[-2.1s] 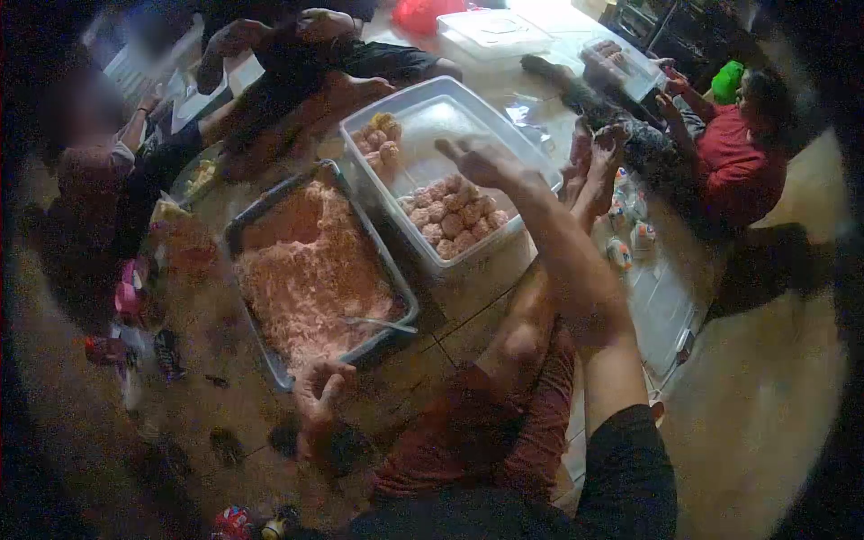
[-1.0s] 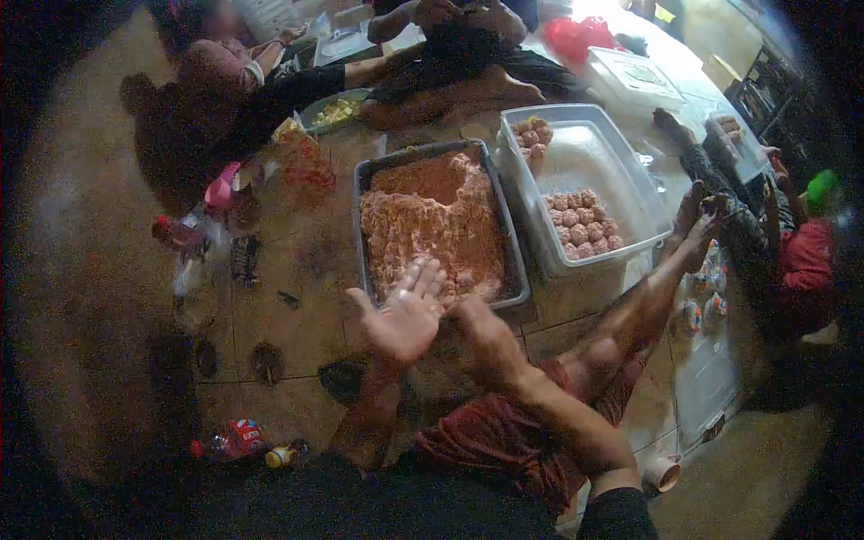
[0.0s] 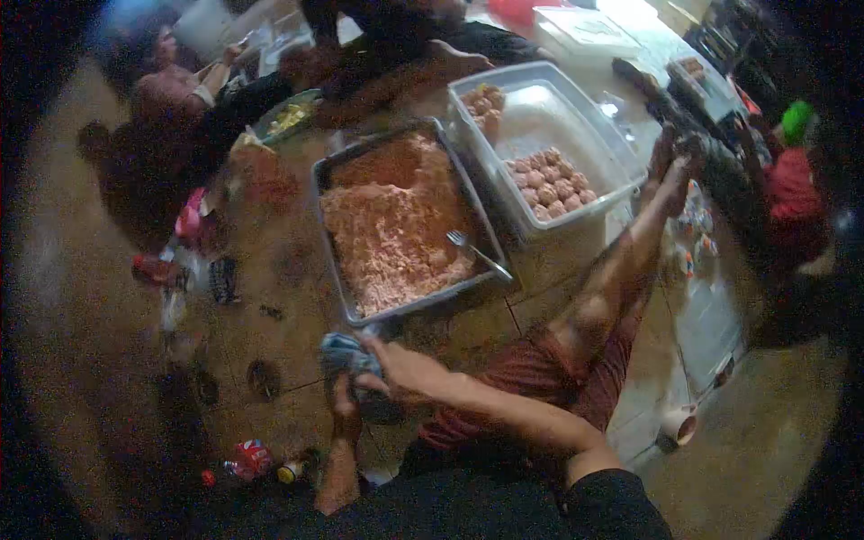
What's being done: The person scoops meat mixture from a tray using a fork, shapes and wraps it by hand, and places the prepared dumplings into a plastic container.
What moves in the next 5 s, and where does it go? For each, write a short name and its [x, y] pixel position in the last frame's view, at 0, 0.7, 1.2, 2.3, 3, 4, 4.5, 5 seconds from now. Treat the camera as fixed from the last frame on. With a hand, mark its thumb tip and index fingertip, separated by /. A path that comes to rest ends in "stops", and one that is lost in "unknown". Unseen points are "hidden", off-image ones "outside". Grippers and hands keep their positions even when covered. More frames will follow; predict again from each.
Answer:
metal fork: [479, 255] [479, 255] [479, 255] [479, 255] [478, 254] hidden hidden [470, 239]
blue cloth rag: [351, 358] [349, 341] [341, 407] [354, 372] [331, 378] stops
dumpling wrapper with meat filling: hidden hidden hidden hidden hidden hidden [441, 347] [429, 267]
left hand: [351, 371]/[327, 368] [343, 391]/[314, 374] [328, 366]/[302, 345] [329, 371]/[337, 362] [459, 342]/[463, 331] [467, 342]/[476, 333] [438, 330]/[449, 329] [368, 257]/[425, 239]
right hand: [371, 369]/[364, 339] [334, 368]/[327, 337] [338, 423]/[337, 410] [349, 391]/[341, 367] [503, 250]/[511, 247] [472, 203]/[454, 187] [472, 212]/[460, 205] [490, 253]/[481, 238]

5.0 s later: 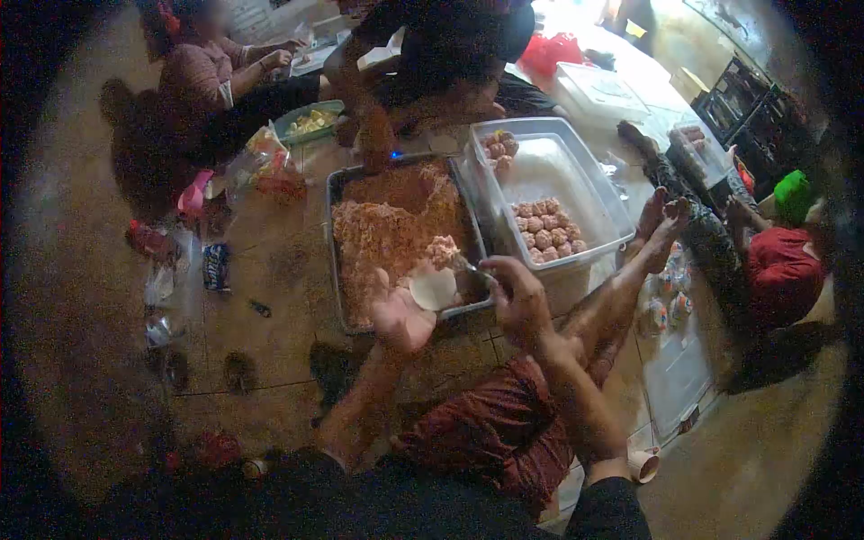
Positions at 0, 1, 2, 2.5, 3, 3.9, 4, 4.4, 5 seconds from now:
metal fork: [471, 269] hidden [425, 319] [419, 295] [420, 290] [430, 294] [428, 316] [427, 305] [435, 300]
dumpling wrapper with meat filling: [432, 288] [364, 316] [393, 310] [400, 318] [402, 315] [391, 299] [396, 309] [403, 297] [395, 314]
left hand: [377, 270]/[432, 262] [331, 289]/[371, 280] [349, 279]/[404, 275] [351, 279]/[410, 285] [356, 275]/[424, 280] [338, 279]/[386, 262] [348, 279]/[397, 264] [347, 277]/[405, 267] [356, 281]/[413, 270]
right hand: [490, 283]/[485, 269] [465, 244]/[458, 234] [446, 333]/[428, 311] [446, 319]/[429, 296] [460, 311]/[441, 294] [454, 318]/[446, 300] [447, 335]/[436, 317] [462, 323]/[450, 304] [459, 324]/[452, 308]

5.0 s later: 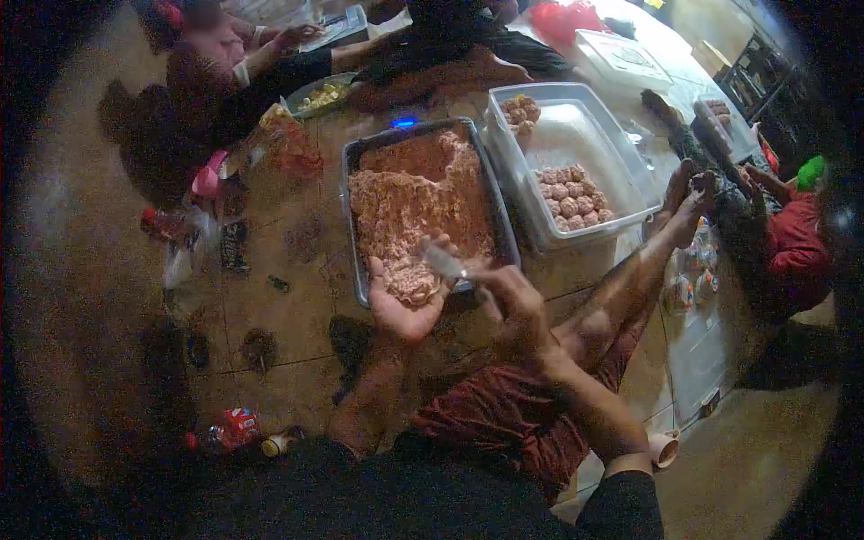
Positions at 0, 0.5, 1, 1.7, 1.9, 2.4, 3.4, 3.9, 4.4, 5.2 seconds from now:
metal fork: [456, 270] [449, 294] [450, 282] [461, 288] [459, 289] [481, 273] [468, 279] [459, 298] [479, 281] [467, 278]
dumpling wrapper with meat filling: [414, 285] [419, 291] [431, 295] [432, 283] [433, 281] [440, 275] [432, 280] [432, 293] [451, 309] [446, 307]
left hand: [373, 252]/[432, 239] [379, 257]/[428, 253] [389, 257]/[451, 258] [380, 258]/[443, 254] [379, 258]/[438, 255] [380, 256]/[441, 250] [415, 258]/[433, 256] [392, 247]/[453, 250] [404, 252]/[487, 272] [403, 248]/[432, 246]
right hand: [482, 295]/[473, 278] [486, 317]/[469, 298] [493, 306]/[470, 289] [499, 307]/[482, 288] [497, 308]/[478, 295] [514, 298]/[498, 275] [505, 307]/[493, 283] [497, 308]/[484, 294] [505, 296]/[492, 277] [459, 297]/[458, 289]

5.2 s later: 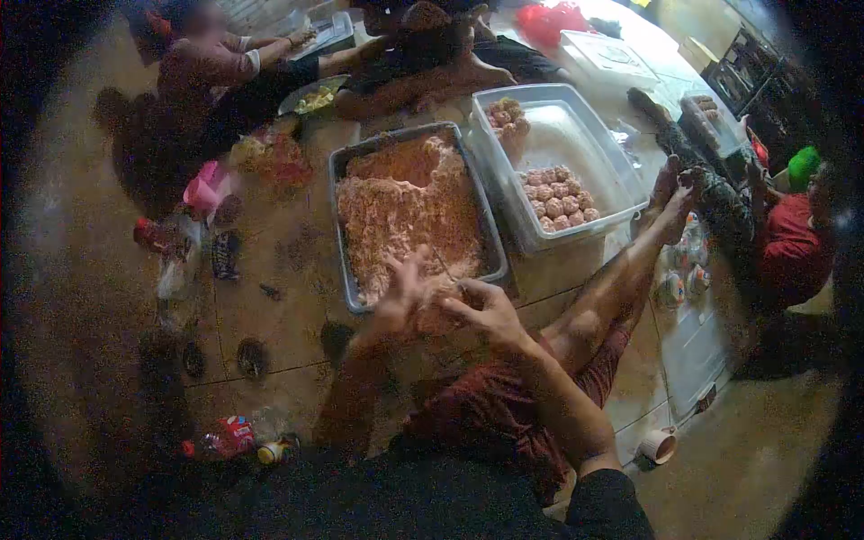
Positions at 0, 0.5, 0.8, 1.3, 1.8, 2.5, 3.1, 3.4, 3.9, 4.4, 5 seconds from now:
metal fork: [452, 281] [461, 284] [442, 288] [455, 300] [463, 293] [462, 296] [458, 305] [457, 299] [456, 285] [446, 280] [451, 298]
dumpling wrapper with meat filling: [432, 310] [402, 271] [410, 276] [392, 274] [394, 281] [403, 287] [398, 282] [409, 277] [401, 281] [408, 284] [428, 287]
left hand: [388, 254]/[418, 250] [429, 284]/[428, 264] [438, 283]/[429, 274] [438, 287]/[420, 269] [441, 297]/[415, 270] [430, 289]/[418, 273] [431, 290]/[412, 268] [433, 291]/[422, 275] [432, 288]/[419, 272] [441, 299]/[424, 282] [449, 295]/[437, 285]
right hand: [445, 300]/[444, 292] [467, 295]/[463, 281] [461, 300]/[454, 290] [457, 319]/[447, 313] [464, 314]/[458, 308] [465, 334]/[460, 308] [462, 336]/[457, 312] [452, 316]/[440, 298] [475, 308]/[474, 295] [465, 297]/[464, 286] [477, 314]/[477, 303]

